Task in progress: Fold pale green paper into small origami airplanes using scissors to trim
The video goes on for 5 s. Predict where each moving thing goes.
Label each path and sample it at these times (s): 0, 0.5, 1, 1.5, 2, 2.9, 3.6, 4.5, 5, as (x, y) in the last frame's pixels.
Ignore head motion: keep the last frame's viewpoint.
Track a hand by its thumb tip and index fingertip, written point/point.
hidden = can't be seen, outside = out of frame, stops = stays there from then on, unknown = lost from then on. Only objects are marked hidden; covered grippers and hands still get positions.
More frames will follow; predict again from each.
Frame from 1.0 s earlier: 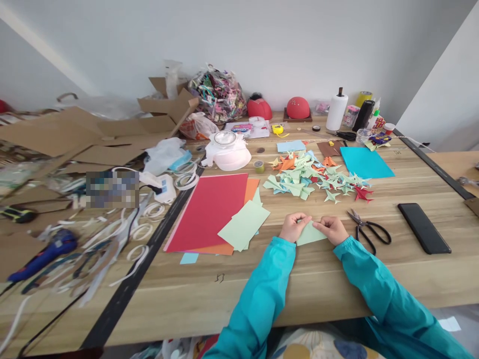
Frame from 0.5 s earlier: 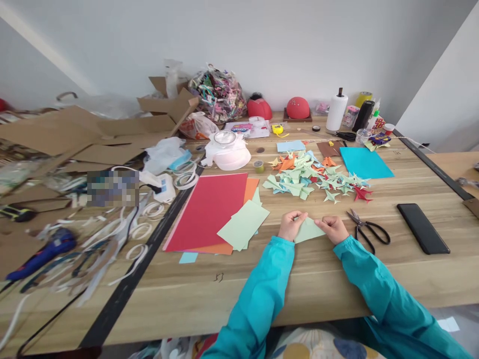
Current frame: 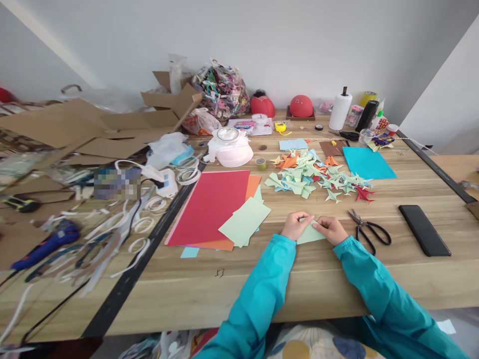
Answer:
small pale green folded paper: (310, 233) (310, 233) (311, 237) (311, 238) (311, 237) (310, 236) (309, 223) (313, 226) (313, 228)
right hand: (313, 224)/(320, 230) (311, 227)/(316, 232) (310, 230)/(321, 235) (312, 231)/(318, 237) (312, 229)/(315, 235) (311, 227)/(319, 235) (317, 219)/(320, 233) (315, 222)/(314, 223) (315, 222)/(314, 222)

